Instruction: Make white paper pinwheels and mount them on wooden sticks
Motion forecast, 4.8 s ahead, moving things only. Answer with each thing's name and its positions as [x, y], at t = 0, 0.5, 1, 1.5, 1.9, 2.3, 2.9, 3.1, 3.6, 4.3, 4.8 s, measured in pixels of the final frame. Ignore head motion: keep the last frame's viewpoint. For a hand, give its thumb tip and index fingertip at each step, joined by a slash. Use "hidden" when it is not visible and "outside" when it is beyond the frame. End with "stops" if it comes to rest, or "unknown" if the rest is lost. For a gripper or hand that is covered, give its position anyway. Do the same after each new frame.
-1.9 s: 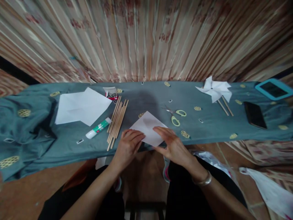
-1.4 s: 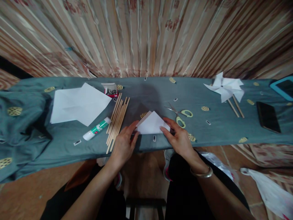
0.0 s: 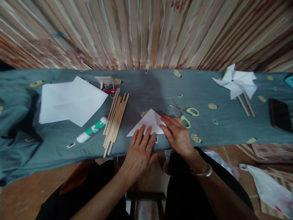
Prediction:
left hand: [155, 151]/[155, 134] [155, 151]/[156, 134] [154, 151]/[156, 134] [155, 151]/[158, 138] [155, 151]/[157, 136] [141, 156]/[143, 140] [143, 155]/[147, 139] [145, 153]/[148, 138] [144, 154]/[148, 138] [144, 153]/[148, 138] [146, 142]/[139, 121]
right hand: [162, 127]/[159, 118] [161, 126]/[157, 118] [161, 126]/[156, 119] [160, 126]/[155, 119] [161, 126]/[156, 119] [160, 127]/[156, 119] [160, 127]/[157, 119] [159, 128]/[156, 120] [166, 130]/[170, 115] [174, 130]/[172, 125] [172, 132]/[171, 123]

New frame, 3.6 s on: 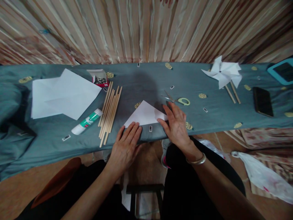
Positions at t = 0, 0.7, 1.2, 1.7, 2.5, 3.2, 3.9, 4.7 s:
creased white paper square: [144, 114] [145, 115] [144, 115] [144, 118] [144, 123] [152, 118] [147, 127] [142, 123]
left hand: [139, 143]/[142, 128] [139, 142]/[142, 128] [140, 131]/[132, 111] [136, 125]/[129, 108] [130, 125]/[133, 114] [140, 133]/[148, 128] [137, 140]/[143, 136] [130, 135]/[131, 129]
right hand: [158, 119]/[162, 105] [166, 118]/[164, 115] [164, 120]/[163, 112] [165, 124]/[163, 115] [163, 124]/[160, 117] [166, 117]/[167, 106] [165, 130]/[158, 128] [156, 121]/[153, 119]

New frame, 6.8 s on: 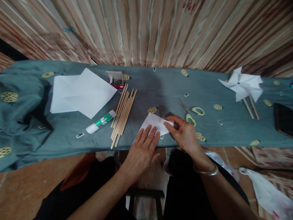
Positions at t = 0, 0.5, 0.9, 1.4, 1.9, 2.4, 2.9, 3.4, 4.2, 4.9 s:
creased white paper square: [152, 125] [152, 125] [152, 125] [153, 124] [155, 125] [154, 128] [155, 129] [153, 127] [152, 133] [169, 113]
right hand: [165, 122]/[165, 119] [166, 123]/[165, 119] [166, 123]/[165, 119] [162, 132]/[169, 115] [171, 129]/[179, 114] [181, 127]/[185, 113] [178, 126]/[174, 115] [157, 131]/[164, 113] [157, 133]/[159, 116] [194, 119]/[190, 118]

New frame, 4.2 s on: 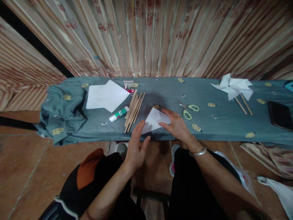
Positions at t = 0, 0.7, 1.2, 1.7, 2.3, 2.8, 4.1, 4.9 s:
creased white paper square: [155, 120] [165, 103] [160, 93] [147, 85] [133, 78] [142, 83] [128, 76] [82, 79]
green-handled scissors: [187, 109] [187, 110] [186, 110] [186, 110] [162, 116] [158, 116] [163, 115] [167, 110]
left hand: [148, 137]/[146, 122] [162, 107]/[161, 106] [160, 100]/[157, 98] [153, 96]/[148, 92] [142, 88]/[135, 85] [148, 94]/[143, 90] [135, 88]/[129, 85] [100, 88]/[91, 85]
right hand: [160, 123]/[161, 110] [182, 106]/[179, 104] [193, 111]/[190, 106] [188, 113]/[187, 108] [160, 120]/[156, 114] [157, 120]/[151, 116] [160, 118]/[162, 112] [127, 106]/[125, 102]

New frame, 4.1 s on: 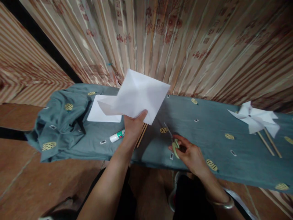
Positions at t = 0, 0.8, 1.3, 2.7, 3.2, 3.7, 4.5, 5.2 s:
creased white paper square: [141, 96] [89, 93] [100, 98] [157, 113] [163, 113] [153, 107] [166, 114] [166, 114]
green-handled scissors: [174, 142] [179, 137] [179, 137] [184, 139] [181, 140] [184, 159] [178, 156] [178, 157]
left hand: [147, 110]/[141, 105] [107, 104]/[99, 99] [114, 105]/[108, 100] [161, 128]/[153, 120] [168, 126]/[160, 117] [162, 121]/[154, 113] [172, 128]/[165, 117] [172, 128]/[163, 117]
right hand: [171, 146]/[172, 137] [133, 126]/[132, 120] [136, 108]/[135, 108] [184, 148]/[185, 138] [183, 144]/[182, 136] [181, 165]/[170, 150] [175, 165]/[163, 153] [175, 164]/[164, 153]

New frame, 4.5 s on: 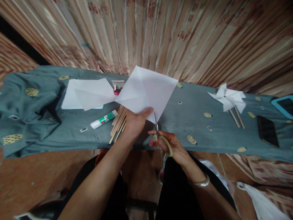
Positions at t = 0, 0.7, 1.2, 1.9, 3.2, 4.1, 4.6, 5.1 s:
creased white paper square: [147, 94] [147, 94] [147, 94] [147, 95] [147, 95] [152, 98] [154, 96] [156, 98]
left hand: [153, 108]/[146, 98] [153, 108]/[145, 98] [153, 108]/[144, 97] [153, 109]/[146, 99] [151, 113]/[149, 110] [153, 116]/[152, 115] [153, 116]/[151, 117] [157, 118]/[153, 119]

